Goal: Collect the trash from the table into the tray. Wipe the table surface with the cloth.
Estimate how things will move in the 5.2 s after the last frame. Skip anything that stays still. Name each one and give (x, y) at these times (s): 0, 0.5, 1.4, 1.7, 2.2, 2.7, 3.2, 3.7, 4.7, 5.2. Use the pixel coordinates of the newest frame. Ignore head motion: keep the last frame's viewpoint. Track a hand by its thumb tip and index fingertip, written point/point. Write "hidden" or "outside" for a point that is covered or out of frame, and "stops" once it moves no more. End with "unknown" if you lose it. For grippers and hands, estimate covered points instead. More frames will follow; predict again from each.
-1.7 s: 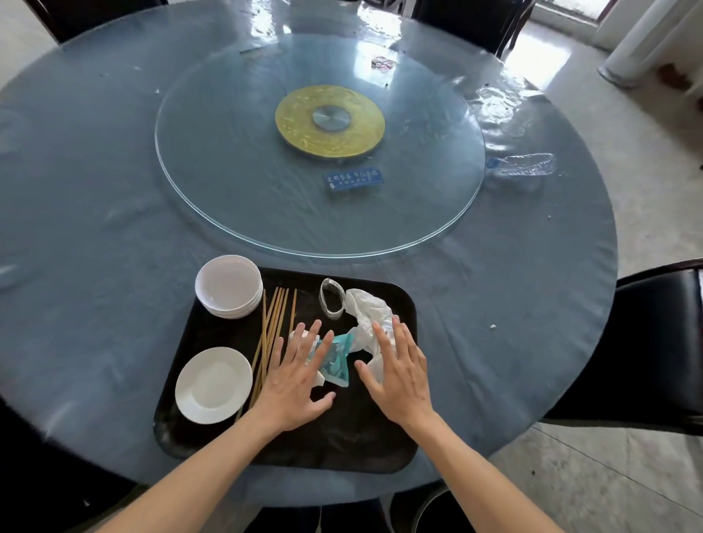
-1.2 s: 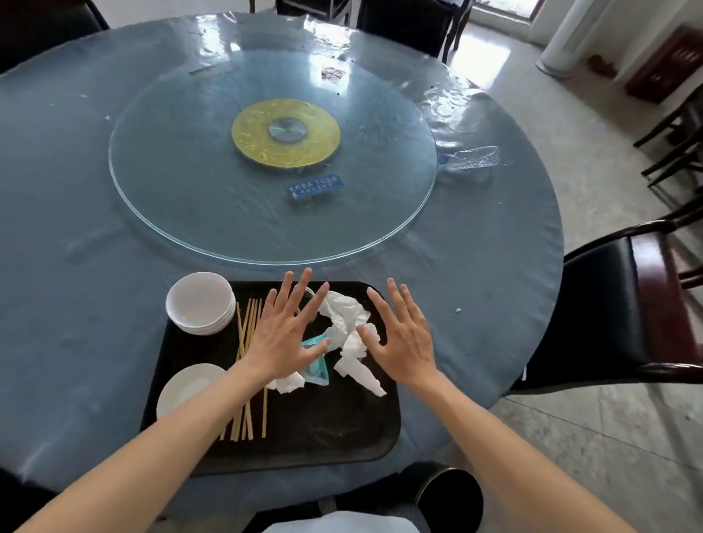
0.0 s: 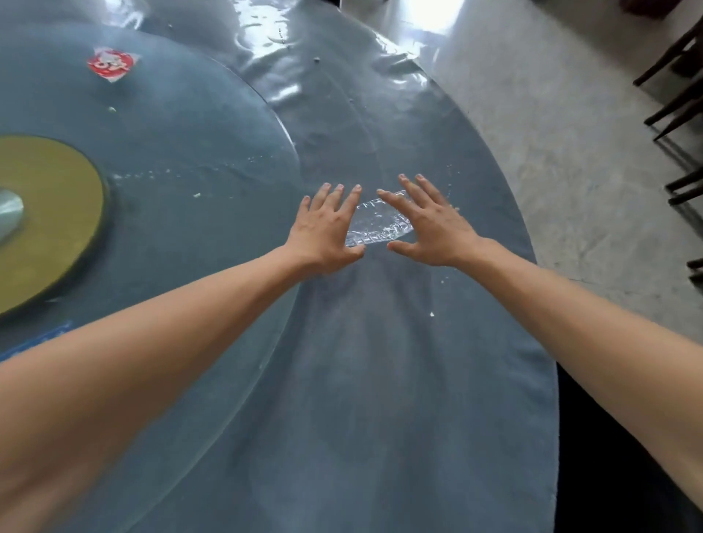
clear plastic bottle with blue cap: (373, 222) (358, 231) outside outside outside outside stops
left hand: (363, 246)/(356, 184) (324, 254)/(332, 206) outside outside outside outside unknown
right hand: (389, 244)/(381, 187) (385, 250)/(365, 213) outside outside outside outside unknown

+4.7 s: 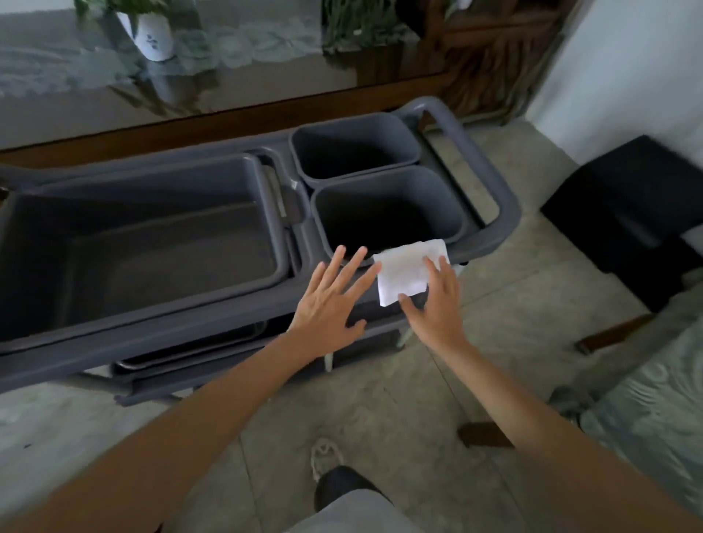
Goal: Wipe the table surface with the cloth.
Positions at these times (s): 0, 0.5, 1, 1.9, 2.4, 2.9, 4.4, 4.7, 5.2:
white cloth: (412, 270) (416, 271) (426, 248) (92, 391) hidden hidden hidden hidden hidden
left hand: (363, 321)/(376, 261) (380, 286)/(414, 249) (397, 247)/(421, 219) outside/(67, 379) unknown
right hand: (401, 296)/(425, 262) (416, 273)/(449, 257) (442, 237)/(437, 241) (114, 334)/(108, 341) unknown

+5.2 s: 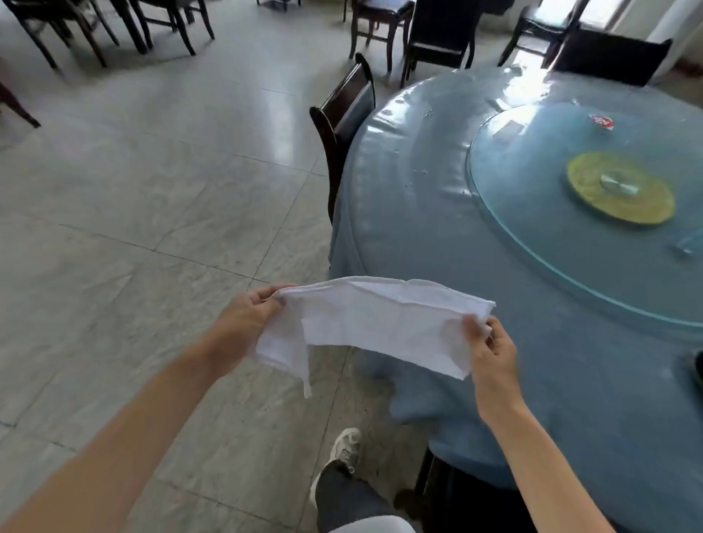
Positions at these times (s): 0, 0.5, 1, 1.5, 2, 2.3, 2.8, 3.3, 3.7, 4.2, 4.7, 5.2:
white cloth: (373, 321) (438, 294) (469, 329) (474, 321) (468, 324) (462, 309) (428, 227) (412, 170) (412, 134) (418, 117) (431, 100) (438, 97)
left hand: (281, 300)/(301, 294) (369, 268)/(374, 274) (418, 279)/(422, 284) (443, 312)/(445, 294) (474, 361)/(463, 321) (470, 344)/(457, 304) (431, 253)/(423, 223) (415, 189)/(410, 167) (409, 147)/(411, 130) (412, 127)/(418, 114) (421, 107)/(430, 95) (424, 102)/(438, 91)
right hand: (469, 316)/(462, 332) (544, 290)/(538, 304) (574, 338)/(567, 335) (513, 337)/(515, 316) (484, 364)/(483, 331) (479, 345)/(476, 314) (439, 256)/(441, 232) (420, 194)/(426, 176) (415, 150)/(424, 138) (418, 131)/(429, 121) (426, 111)/(438, 103) (429, 112)/(444, 103)

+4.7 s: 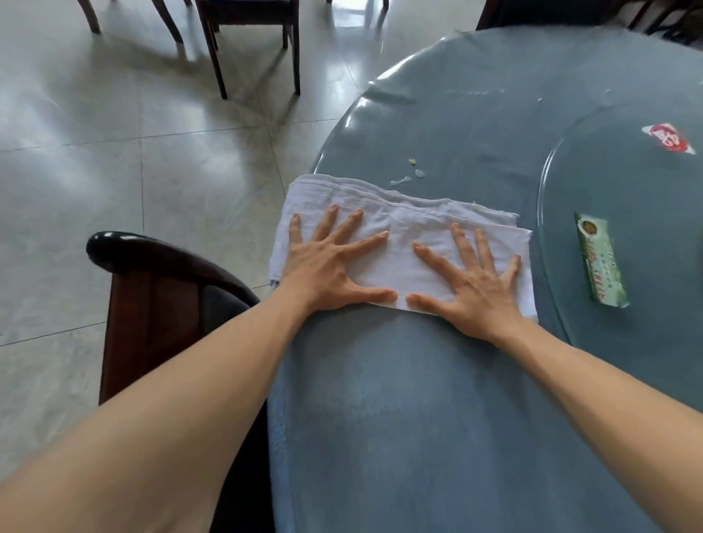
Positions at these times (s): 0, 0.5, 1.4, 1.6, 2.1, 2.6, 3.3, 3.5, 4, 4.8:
white cloth: (402, 248) (403, 217) (422, 152) (431, 140) (452, 112) (484, 79) (525, 56) (539, 53) (574, 48) (631, 46)
left hand: (396, 291)/(387, 224) (388, 259)/(390, 195) (402, 178)/(422, 136) (409, 163)/(433, 124) (429, 129)/(454, 96) (462, 92)/(489, 64) (507, 59)/(537, 46) (521, 56)/(551, 45) (554, 50)/(587, 39) (611, 44)/(645, 41)
right hand: (412, 295)/(418, 243) (404, 272)/(418, 219) (415, 194)/(445, 162) (422, 179)/(452, 149) (440, 143)/(471, 120) (471, 105)/(502, 90) (514, 76)/(544, 71) (527, 73)/(558, 67) (557, 68)/(590, 63) (614, 56)/(645, 61)

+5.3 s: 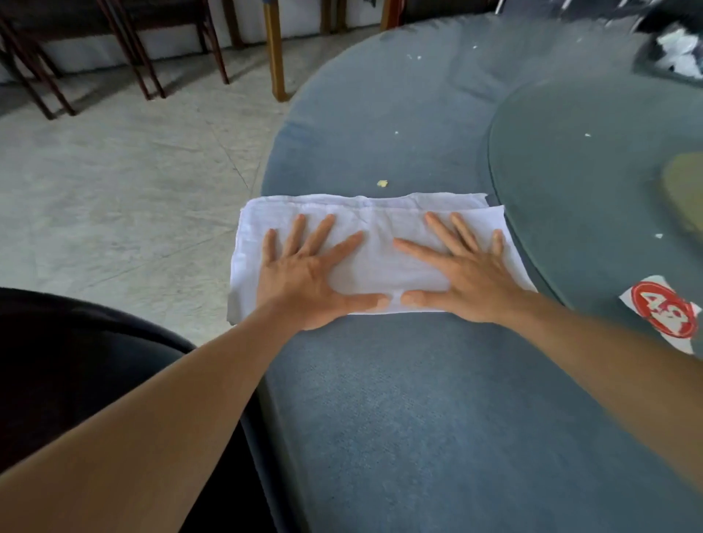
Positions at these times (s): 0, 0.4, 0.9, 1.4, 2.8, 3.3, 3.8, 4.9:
white cloth: (377, 256) (368, 200) (368, 167) (365, 140) (414, 72) (448, 50) (483, 38) (568, 33)
left hand: (385, 298)/(363, 226) (365, 234)/(358, 177) (360, 198)/(359, 150) (355, 159)/(366, 124) (401, 79)/(421, 62) (434, 55)/(455, 43) (471, 39)/(494, 32) (552, 33)/(579, 32)
right hand: (407, 294)/(401, 239) (386, 234)/(392, 190) (380, 199)/(390, 162) (375, 166)/(392, 140) (416, 88)/(439, 75) (445, 64)/(469, 54) (479, 50)/(503, 47) (557, 40)/(583, 41)

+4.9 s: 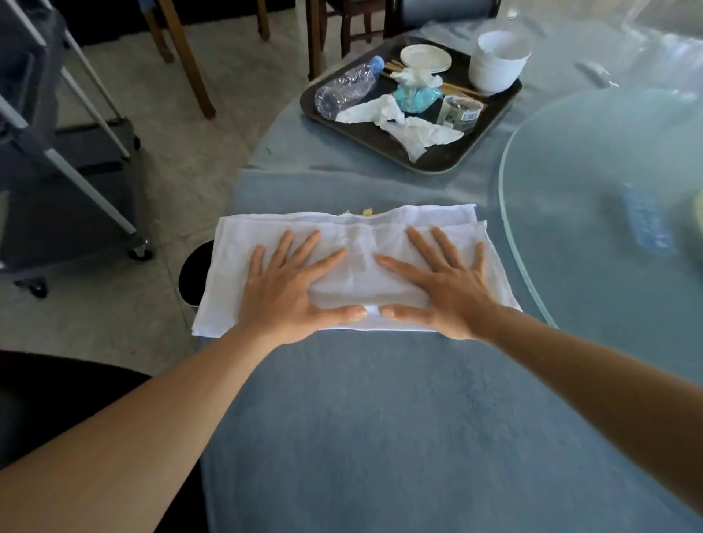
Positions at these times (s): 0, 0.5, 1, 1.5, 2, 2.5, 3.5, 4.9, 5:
white cloth: (357, 270) (351, 262) (340, 256) (347, 255) (349, 258) (348, 262) (351, 262) (333, 143) (328, 138)
left hand: (362, 309)/(343, 242) (357, 295)/(342, 239) (345, 288)/(337, 243) (349, 288)/(339, 243) (350, 297)/(343, 253) (305, 302)/(340, 259) (400, 214)/(415, 209) (330, 83)/(368, 124) (326, 73)/(366, 110)
right hand: (388, 307)/(382, 253) (385, 295)/(384, 248) (384, 297)/(395, 265) (388, 295)/(400, 264) (392, 297)/(401, 269) (352, 323)/(387, 290) (368, 307)/(391, 327) (373, 209)/(398, 195) (377, 213)/(405, 198)

